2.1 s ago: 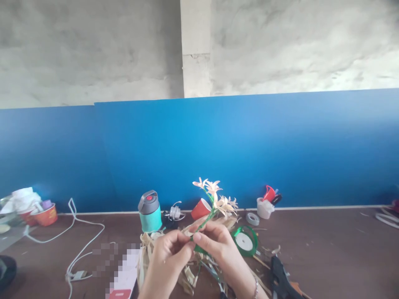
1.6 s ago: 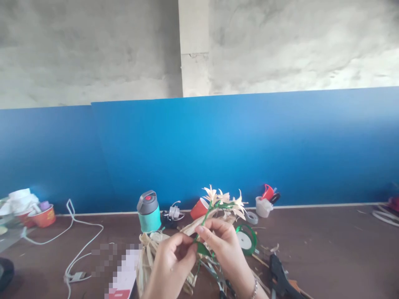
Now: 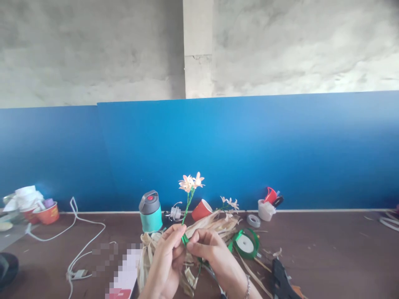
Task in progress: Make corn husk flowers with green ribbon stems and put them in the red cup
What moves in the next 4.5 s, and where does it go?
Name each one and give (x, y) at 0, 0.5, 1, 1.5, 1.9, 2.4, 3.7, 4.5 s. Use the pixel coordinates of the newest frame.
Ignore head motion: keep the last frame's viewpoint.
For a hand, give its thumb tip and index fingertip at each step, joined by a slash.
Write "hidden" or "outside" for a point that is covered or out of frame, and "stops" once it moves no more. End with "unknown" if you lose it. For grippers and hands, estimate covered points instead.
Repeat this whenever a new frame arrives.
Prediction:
corn husk flower sprig with green stem: (188, 204) (211, 211) (214, 211) (210, 215) (210, 215) (212, 214) (184, 200) (210, 212)
green satin ribbon: (186, 241) (203, 261) (202, 258) (208, 268) (207, 274) (209, 267) (189, 242) (202, 265)
left hand: (185, 225)/(179, 238) (197, 236)/(190, 246) (197, 241)/(195, 244) (202, 251)/(200, 256) (200, 256)/(198, 257) (204, 244)/(198, 258) (182, 227)/(183, 238) (204, 242)/(197, 250)
right hand: (186, 244)/(193, 249) (198, 227)/(200, 236) (200, 228)/(206, 238) (197, 236)/(197, 245) (196, 243)/(196, 247) (198, 234)/(201, 243) (192, 235)/(198, 245) (199, 229)/(200, 241)

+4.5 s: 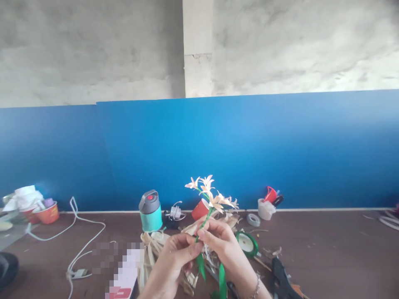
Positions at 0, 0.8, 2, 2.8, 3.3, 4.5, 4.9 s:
corn husk flower sprig with green stem: (209, 211) (203, 205) (200, 203) (210, 208) (219, 212) (217, 209) (197, 200)
green satin ribbon: (201, 264) (205, 267) (208, 264) (206, 278) (210, 279) (206, 267) (209, 262)
left hand: (203, 241)/(197, 249) (202, 238)/(194, 248) (202, 235)/(199, 247) (202, 256)/(201, 260) (206, 257)/(204, 262) (205, 239)/(201, 249) (198, 231)/(195, 243)
right hand: (198, 228)/(200, 240) (197, 228)/(203, 238) (198, 224)/(196, 224) (210, 222)/(204, 224) (212, 220)/(215, 228) (208, 213)/(208, 216) (209, 212)/(204, 211)

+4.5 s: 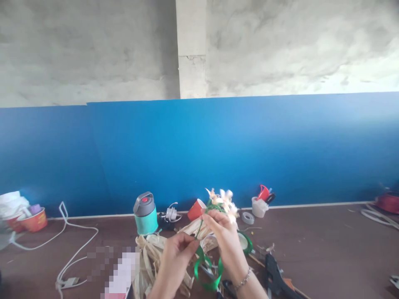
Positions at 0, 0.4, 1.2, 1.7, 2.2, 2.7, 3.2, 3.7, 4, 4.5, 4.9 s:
corn husk flower sprig with green stem: (212, 208) (193, 201) (186, 200) (187, 205) (185, 232) (181, 241) (186, 244) (185, 244) (197, 255) (205, 258) (207, 254)
green satin ribbon: (202, 267) (205, 262) (211, 268) (212, 274) outside outside outside outside outside outside outside
left hand: (200, 239)/(197, 250) (194, 231)/(190, 243) (190, 231)/(189, 237) (193, 234)/(186, 242) (193, 271)/(187, 275) (194, 281)/(187, 288) (198, 290)/outside (196, 286)/(187, 295) outside outside outside
right hand: (203, 213)/(203, 216) (205, 212)/(200, 211) (189, 235)/(191, 241) (195, 237)/(194, 243) (193, 272)/(196, 277) (191, 286)/(196, 289) (194, 297)/(202, 294) (203, 271)/(204, 282) (201, 286)/(197, 289) outside (199, 291)/(205, 294)

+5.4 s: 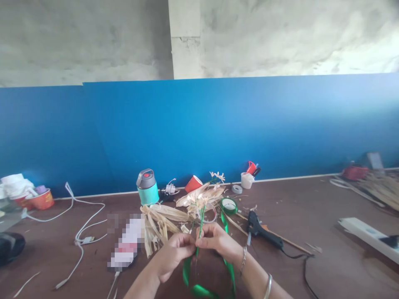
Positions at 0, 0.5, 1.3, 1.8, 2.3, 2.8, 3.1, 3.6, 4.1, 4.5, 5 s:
corn husk flower sprig with green stem: (203, 213) (205, 216) (205, 213) (208, 213) (208, 211) (212, 213) (207, 209) (207, 213) (210, 211) (209, 210) (198, 206)
green satin ribbon: (197, 287) (196, 279) (197, 274) (194, 279) (196, 277) (197, 274) (197, 273) (211, 287) (198, 276) (211, 289) (197, 276)
left hand: (200, 249)/(198, 250) (200, 250)/(195, 251) (200, 243)/(191, 249) (198, 245)/(192, 250) (199, 243)/(193, 248) (200, 249)/(189, 252) (200, 245)/(192, 250) (189, 246)/(193, 252) (199, 247)/(189, 250) (188, 245)/(193, 250) (199, 240)/(191, 247)
right hand: (197, 244)/(201, 246) (199, 243)/(202, 244) (204, 221)/(201, 227) (203, 215)/(209, 227) (204, 211)/(206, 223) (208, 221)/(205, 222) (204, 216)/(209, 225) (201, 218)/(210, 228) (207, 220)/(202, 221) (200, 218)/(208, 229) (204, 218)/(199, 222)

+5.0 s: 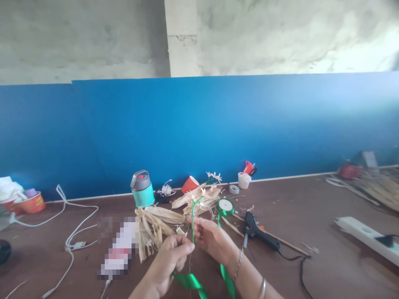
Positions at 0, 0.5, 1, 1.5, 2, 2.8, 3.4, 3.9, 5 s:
corn husk flower sprig with green stem: (194, 208) (201, 208) (197, 211) (169, 204) (149, 207) (160, 217) (156, 223) (156, 223) (162, 218)
green satin ribbon: (192, 282) (190, 283) (193, 287) (197, 263) (198, 265) (199, 268) (177, 285) (190, 275) (182, 293)
left hand: (194, 243)/(186, 251) (196, 247)/(191, 253) (193, 249)/(194, 257) (181, 227)/(181, 236) (171, 221)/(172, 225) (188, 232)/(191, 234) (186, 232)/(189, 235) (189, 230)/(190, 232) (188, 232)/(190, 229)
right hand: (200, 220)/(195, 225) (196, 223)/(200, 230) (194, 224)/(201, 232) (183, 240)/(184, 244) (198, 238)/(197, 247) (190, 231)/(193, 237) (191, 230)/(191, 236) (188, 230)/(190, 236) (193, 226)/(195, 233)

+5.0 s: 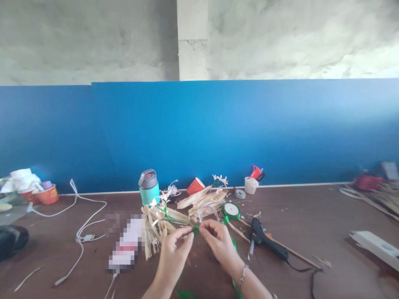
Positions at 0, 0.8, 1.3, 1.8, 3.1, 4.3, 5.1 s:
corn husk flower sprig with green stem: (168, 217) (159, 219) (158, 224) (159, 229) (158, 228) (164, 230) (162, 231)
green satin ribbon: (186, 293) (194, 261) (198, 266) (202, 267) (200, 268) (199, 258) (197, 259)
left hand: (193, 233)/(195, 230) (190, 220)/(194, 226) (191, 223)/(195, 229) (192, 226)/(196, 232) (194, 224)/(196, 232) (200, 222)/(202, 227) (196, 223)/(201, 227)
right hand: (198, 227)/(200, 235) (218, 208)/(210, 210) (198, 225)/(196, 222) (197, 225)/(199, 231) (199, 223)/(199, 227) (204, 219)/(203, 226) (203, 219)/(202, 229)

